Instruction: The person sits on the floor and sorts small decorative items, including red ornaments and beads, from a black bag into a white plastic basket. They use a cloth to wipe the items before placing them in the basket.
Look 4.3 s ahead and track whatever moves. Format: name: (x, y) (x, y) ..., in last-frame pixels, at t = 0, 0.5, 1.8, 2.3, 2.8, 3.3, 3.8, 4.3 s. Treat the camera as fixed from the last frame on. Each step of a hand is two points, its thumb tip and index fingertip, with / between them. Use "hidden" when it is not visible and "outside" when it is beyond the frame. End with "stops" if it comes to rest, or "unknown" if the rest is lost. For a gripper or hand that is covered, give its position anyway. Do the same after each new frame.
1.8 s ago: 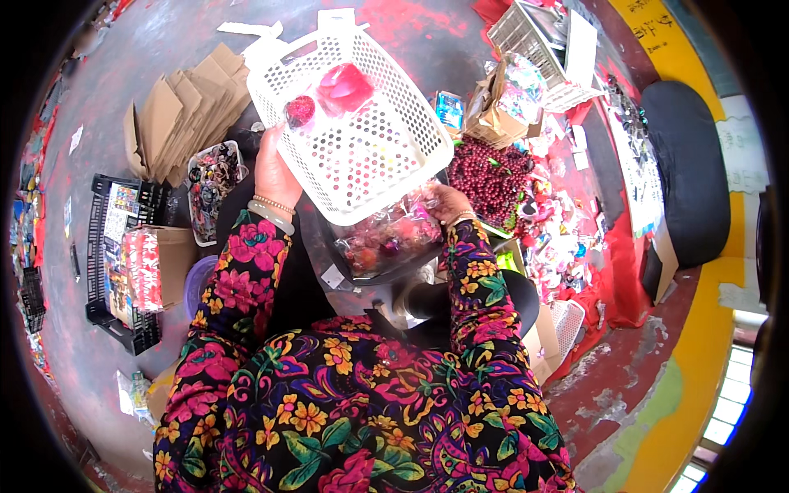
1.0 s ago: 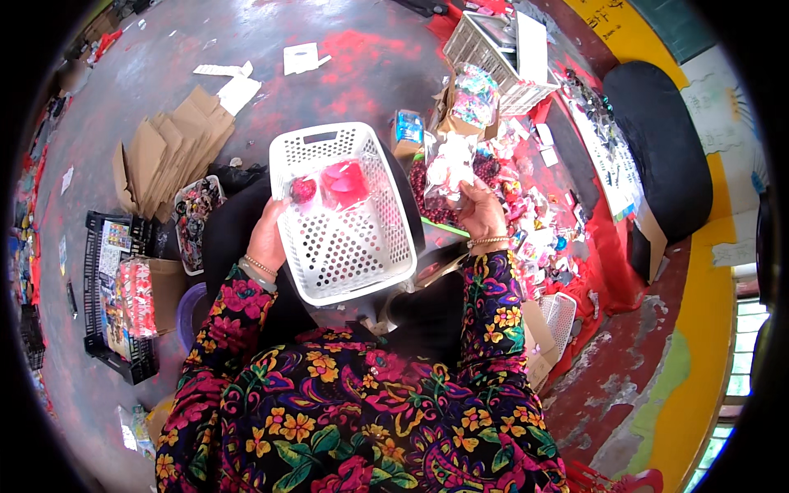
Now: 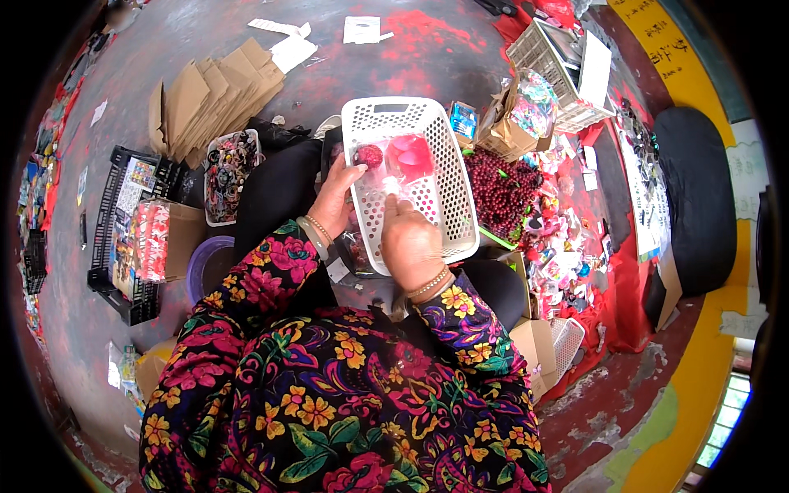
white perforated plastic basket: (409, 182) (410, 182) (415, 189) (389, 155) (359, 104) (370, 116) (373, 118) (372, 110)
clear packet of pale pink flowers: (382, 203) (388, 213) (379, 210) (373, 185) (338, 131) (351, 138) stops
left hand: (362, 167)/(368, 149) (360, 167)/(367, 149) (364, 175)/(376, 156) (326, 140)/(345, 132) (289, 85)/(306, 74) (300, 91)/(317, 82) (306, 94)/(324, 86) (308, 93)/(327, 83)
right hand: (396, 219)/(396, 204) (409, 201)/(406, 188) (385, 239)/(375, 228) (545, 182)/(539, 172) (430, 213)/(429, 211) (392, 247)/(391, 239) (403, 243)/(401, 232) (440, 198)/(434, 193)

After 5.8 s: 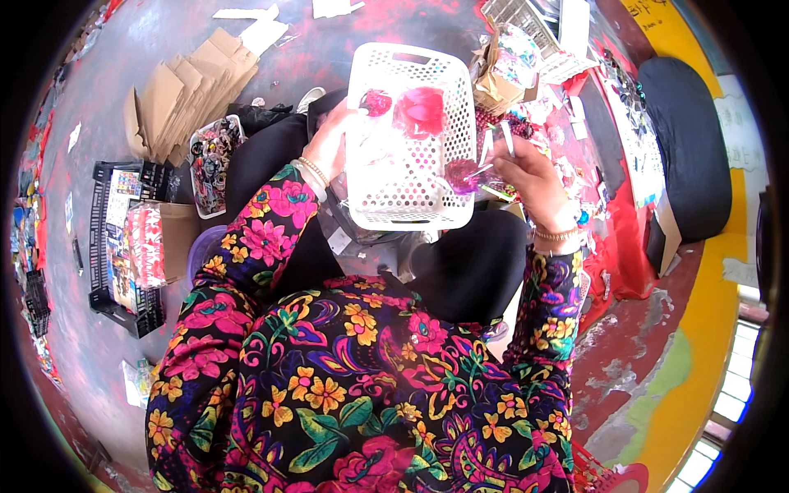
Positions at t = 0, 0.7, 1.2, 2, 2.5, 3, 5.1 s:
white perforated plastic basket: (411, 138) (419, 138) (425, 138) (347, 90) (344, 76) (355, 82) (398, 135)
clear packet of pale pink flowers: (376, 153) (383, 158) (387, 162) (316, 113) (315, 99) (329, 103) (366, 164)
clear packet with purple ornament: (465, 176) (423, 188) (425, 187) (375, 118) (369, 86) (383, 102) (402, 191)
clear packet with red-pink ornaments: (369, 220) (369, 220) (369, 220) (369, 220) (371, 224) (380, 201) (397, 167)
right hand: (498, 161)/(492, 152) (452, 162)/(450, 150) (432, 191)/(429, 166) (451, 153)/(449, 148) (380, 230)/(384, 213) (391, 202)/(392, 201) (406, 179)/(410, 156)

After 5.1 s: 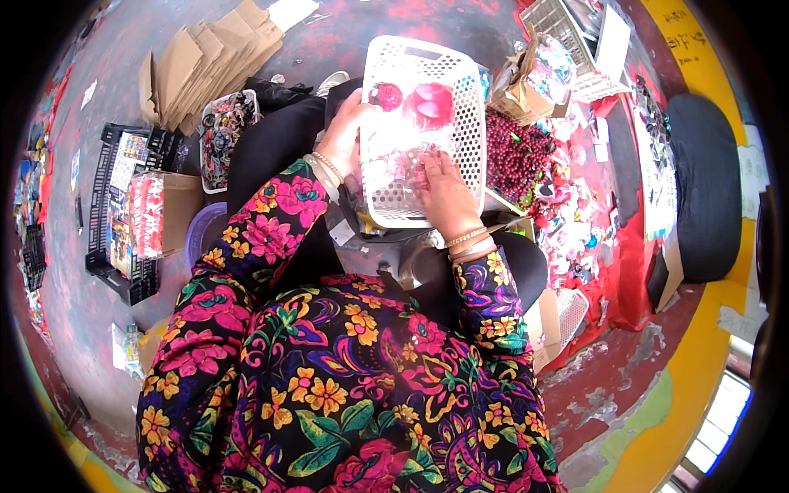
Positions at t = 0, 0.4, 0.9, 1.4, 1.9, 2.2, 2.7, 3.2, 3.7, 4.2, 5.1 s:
white perforated plastic basket: (424, 133) (428, 138) (424, 152) (434, 160) (436, 177) (440, 186) (435, 176) stops
clear packet of pale pink flowers: (387, 158) (389, 166) (386, 179) (394, 189) (390, 203) (396, 203) (395, 192) (397, 195) (402, 172) stops
clear packet with purple ornament: (420, 191) (421, 197) (421, 204) (424, 213) (423, 235) (425, 237) (424, 227) (424, 225) (424, 223) (423, 222) (428, 215)
clear packet with red-pink ornaments: (420, 166) (422, 175) (421, 178) (437, 186) hidden hidden hidden hidden hidden (431, 183) (443, 192)
left hand: (375, 106)/(386, 94) (373, 108)/(388, 93) (382, 117)/(396, 107) (390, 120)/(409, 113) (403, 138)/(420, 127) (410, 146)/(425, 136) (400, 137)/(414, 127) (401, 135)/(417, 124) (402, 137)/(418, 128) (400, 134)/(417, 124) (400, 130)/(416, 124)
right hand: (425, 179)/(432, 156) (430, 186)/(428, 164) (438, 177)/(440, 166) (448, 177)/(447, 162) (411, 186)/(403, 168) (418, 174)/(414, 156) (425, 181)/(416, 160) (404, 202)/(403, 179) (403, 186)/(406, 173) (418, 186)/(415, 165) (418, 225)/(406, 214)

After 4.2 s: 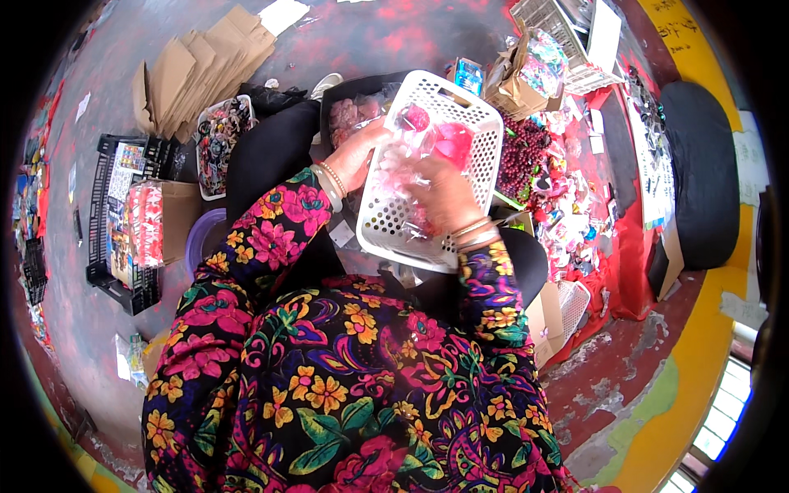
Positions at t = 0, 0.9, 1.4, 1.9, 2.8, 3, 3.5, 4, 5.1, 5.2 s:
white perforated plastic basket: (429, 170) (432, 168) (429, 162) (393, 81) (381, 76) (390, 77) (383, 79) (378, 70) (404, 103) (408, 108)
clear packet of pale pink flowers: (394, 166) (400, 167) (395, 158) (354, 84) (351, 85) (358, 85) (352, 89) (348, 85) hidden hidden
clear packet with purple ornament: (420, 219) (425, 213) (427, 209) (411, 123) (406, 109) (414, 113) (406, 116) (400, 111) (409, 164) hidden
clear packet with red-pink ornaments: (425, 180) (438, 188) (438, 170) (405, 81) (389, 73) (399, 77) (391, 78) (387, 77) hidden hidden
clear packet of pink and white trinkets: hidden hidden hidden hidden hidden hidden (415, 202) (417, 203) (465, 147) (428, 145)
left hand: (394, 133)/(410, 122) (393, 129)/(410, 123) (388, 120)/(405, 114) (321, 47)/(335, 44) (307, 47)/(322, 40) (316, 48)/(327, 45) (314, 52)/(326, 50) (313, 50)/(323, 49) (358, 66)/(377, 63) (361, 68)/(381, 63)
right hand: (414, 184)/(410, 163) (416, 223)/(404, 212) (444, 205)/(442, 192) (521, 156)/(525, 148) (429, 202)/(451, 192) (443, 196)/(459, 197) (426, 188)/(426, 195) (421, 192)/(419, 191) (501, 168)/(502, 155) (469, 153)/(469, 139)

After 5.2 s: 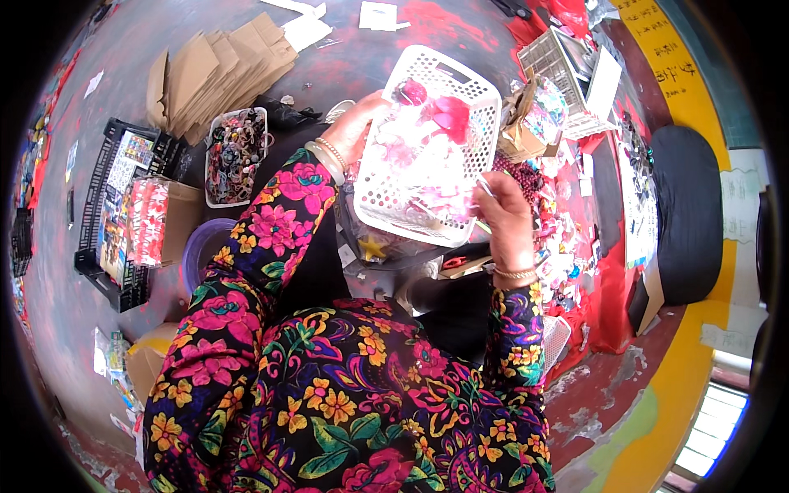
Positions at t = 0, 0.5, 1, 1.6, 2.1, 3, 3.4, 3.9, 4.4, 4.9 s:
white perforated plastic basket: (427, 145) (430, 148) (434, 152) (433, 150) (433, 145) (436, 145) (433, 145) (432, 139) (402, 102) (408, 107)
clear packet of pink and white trinkets: (441, 182) (404, 191) (399, 187) (418, 167) (405, 184) (398, 185) (401, 180) (401, 182) (392, 141) (397, 148)
bagged pink plush ornament: (429, 214) (429, 214) (429, 214) (429, 214) (429, 214) (429, 214) (429, 214) (429, 214) (429, 214) (405, 213)
left hand: (390, 102)/(406, 99) (395, 106)/(410, 106) (399, 112)/(414, 106) (400, 108)/(416, 104) (396, 105)/(413, 100) (394, 101)/(414, 104) (390, 101)/(408, 107) (386, 98)/(402, 101) (332, 67)/(346, 60) (345, 75)/(358, 71)
right hand: (478, 193)/(479, 181) (429, 193)/(432, 170) (409, 188)/(417, 169) (473, 172)/(466, 172) (438, 245)/(417, 253) (411, 191)/(405, 182) (427, 178)/(414, 166) (439, 186)/(435, 178) (428, 219)/(431, 214) (396, 232)/(412, 225)

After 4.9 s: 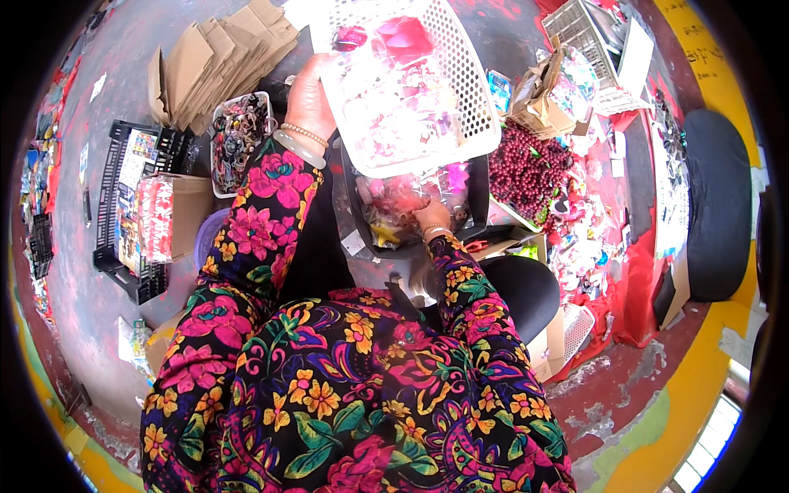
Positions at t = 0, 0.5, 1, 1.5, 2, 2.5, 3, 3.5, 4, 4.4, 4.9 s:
white perforated plastic basket: (407, 84) (412, 87) (420, 99) (442, 175) (449, 176) (447, 176) (445, 177) (448, 176) (449, 177) (452, 180) (447, 173)
clear packet of pink and white trinkets: (397, 129) (401, 139) (398, 154) (393, 222) (398, 227) (410, 226) hidden hidden hidden hidden hidden
bagged pink plush ornament: (409, 200) (404, 200) (427, 286) (417, 209) (422, 199) (456, 180) (423, 232) (402, 216) (404, 222) (404, 225) (407, 219)
left hand: (330, 55)/(347, 49) (340, 61)/(358, 56) (360, 70)/(378, 60) (401, 136)/(418, 122) (409, 139)/(424, 121) (410, 139)/(428, 123) (409, 138)/(427, 125) (411, 136)/(427, 122) (410, 136)/(429, 124) (406, 138)/(426, 129) (406, 134)/(423, 125)
right hand: (412, 212)/(429, 204) (412, 204)/(414, 205) (454, 262)/(451, 257) (462, 196)/(463, 198) (458, 189)/(458, 191) (482, 196)/(480, 179) (464, 228)/(453, 224) (454, 198)/(448, 166) (413, 242)/(404, 192) (398, 238)/(398, 188) (427, 230)/(421, 182)

